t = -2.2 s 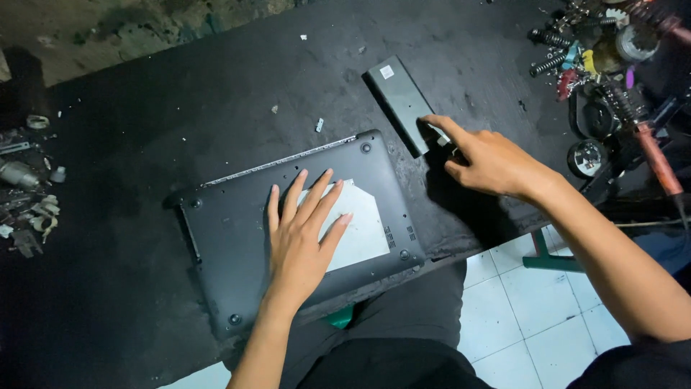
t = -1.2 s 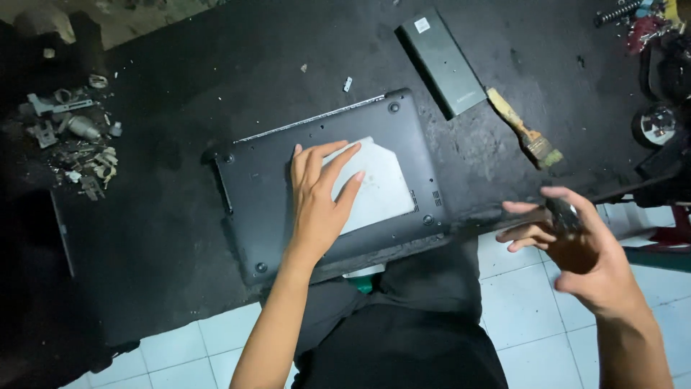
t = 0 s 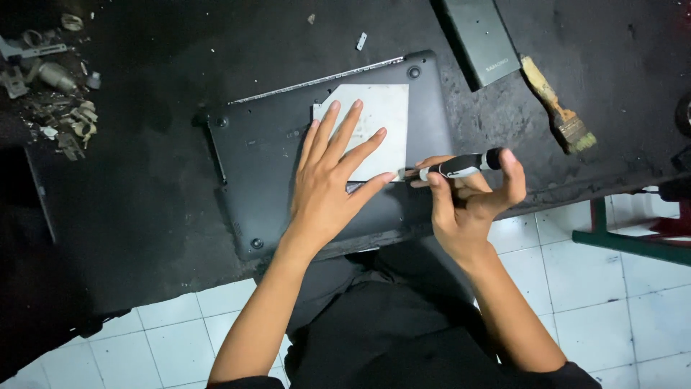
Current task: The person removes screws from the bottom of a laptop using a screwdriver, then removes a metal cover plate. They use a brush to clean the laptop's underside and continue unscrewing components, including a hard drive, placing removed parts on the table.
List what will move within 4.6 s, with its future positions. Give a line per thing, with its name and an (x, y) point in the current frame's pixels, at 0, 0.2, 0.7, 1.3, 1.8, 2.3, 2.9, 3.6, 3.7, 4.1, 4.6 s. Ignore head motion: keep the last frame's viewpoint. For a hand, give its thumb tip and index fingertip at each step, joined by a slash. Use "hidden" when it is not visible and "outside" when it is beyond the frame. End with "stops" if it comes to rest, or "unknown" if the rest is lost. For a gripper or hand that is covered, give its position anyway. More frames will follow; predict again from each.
black and white screwdriver: (459, 166) (455, 164) (428, 182) (423, 173) (426, 173) (422, 177) (430, 174) (489, 167) (499, 160) (586, 92) (535, 84)
right hand: (436, 172)/(489, 163) (434, 170)/(485, 158) (401, 185)/(428, 181) (411, 184)/(437, 167) (417, 184)/(439, 170) (411, 189)/(444, 172) (415, 188)/(456, 172) (454, 171)/(506, 148) (468, 164)/(558, 145) (555, 85)/(629, 88) (523, 93)/(530, 59)

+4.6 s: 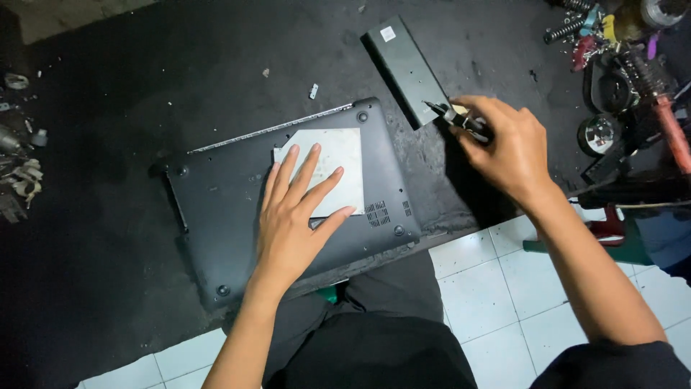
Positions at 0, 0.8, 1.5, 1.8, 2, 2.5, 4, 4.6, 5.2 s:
black and white screwdriver: (464, 121) (452, 116) (481, 83) (465, 82) (458, 82) (462, 134) (415, 183) stops
slim optical disc drive: (321, 174) (320, 175) (321, 174) (322, 174) (322, 173) (321, 175) (355, 256) (366, 278) (377, 313)
silver metal cover plate: (323, 172) (321, 174) (323, 173) (326, 172) (326, 170) (325, 172) (354, 256) (366, 279) (383, 325)
left hand: (350, 209)/(343, 170) (349, 210)/(343, 171) (353, 212)/(343, 174) (356, 211)/(346, 173) (355, 211)/(346, 172) (351, 213)/(341, 173) (322, 265)/(331, 244) (310, 275)/(367, 216) (363, 283)/(393, 266)
right hand: (456, 129)/(457, 101) (460, 138)/(436, 78) (473, 101)/(473, 74) (452, 96)/(444, 74) (448, 96)/(439, 73) (449, 142)/(453, 120) (400, 255)/(396, 232) (399, 272)/(397, 271) (375, 269)/(376, 253)

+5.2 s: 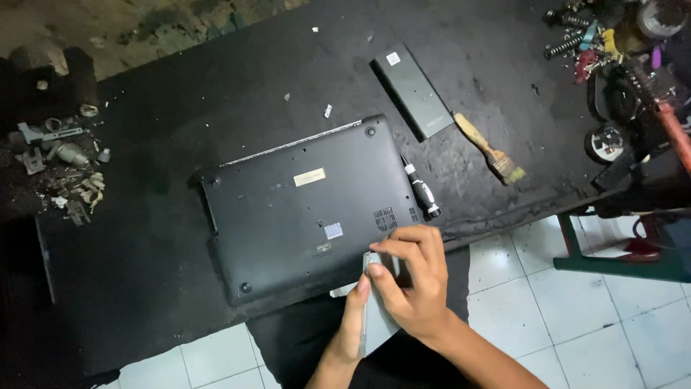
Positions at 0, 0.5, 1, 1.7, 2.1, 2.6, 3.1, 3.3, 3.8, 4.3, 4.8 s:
black and white screwdriver: (421, 190) (421, 190) (421, 190) (421, 190) (421, 190) (421, 190) (421, 190) (414, 187) (453, 182) (452, 204) (394, 175)
slim optical disc drive: (378, 305) (382, 299) (389, 287) (356, 269) (343, 267) (299, 228) (324, 217) (322, 221) (325, 227) (323, 219) (331, 208)
silver metal cover plate: (381, 313) (400, 305) (438, 272) (510, 163) (497, 167) (505, 161) stops
left hand: (367, 278)/(395, 264) (381, 272)/(420, 256) (352, 257)/(406, 235) (298, 240)/(358, 212) (282, 242)/(342, 213) (242, 234)/(269, 208) (296, 220)/(293, 198) (328, 232)/(300, 202) (330, 242)/(298, 204) (305, 225)/(301, 200) (327, 228)/(279, 178)
right hand: (374, 262)/(376, 249) (410, 251)/(406, 254) (461, 196)/(451, 208) (503, 97)/(515, 111) (489, 106)/(509, 114) (425, 200)/(447, 195) (418, 210)/(439, 206) (415, 213)/(438, 211) (464, 195)/(482, 192) (471, 188)/(462, 173) (379, 183)/(435, 144)

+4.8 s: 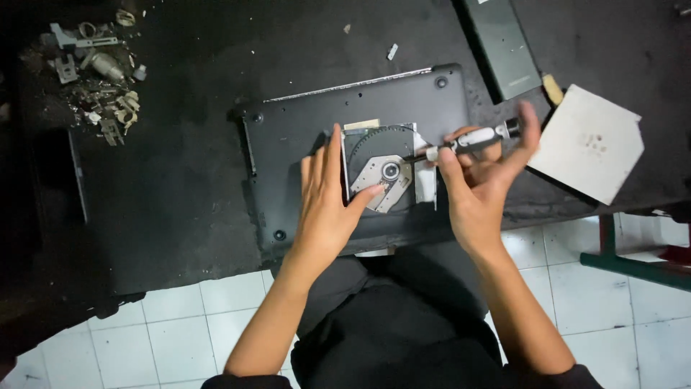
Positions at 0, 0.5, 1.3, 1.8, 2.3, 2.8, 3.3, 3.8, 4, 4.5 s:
black and white screwdriver: (472, 140) (442, 129) (434, 140) (439, 131) (431, 141) (438, 134) (430, 141) (453, 126) stops
left hand: (378, 190)/(335, 125) (392, 168)/(381, 121) (389, 170)/(379, 126) (392, 170)/(380, 123) (387, 170)/(382, 128) (380, 160)/(381, 126) (387, 169)/(381, 126) (364, 153)/(369, 119) (381, 161)/(372, 120) (380, 163)/(372, 124)
right hand: (446, 147)/(530, 109) (424, 142)/(438, 131) (415, 152)/(435, 145) (422, 140)/(439, 135) (413, 153)/(434, 144) (421, 141)/(439, 136) (413, 151)/(431, 144) (436, 132)/(451, 129) (435, 133)/(450, 129) (439, 132)/(456, 126)

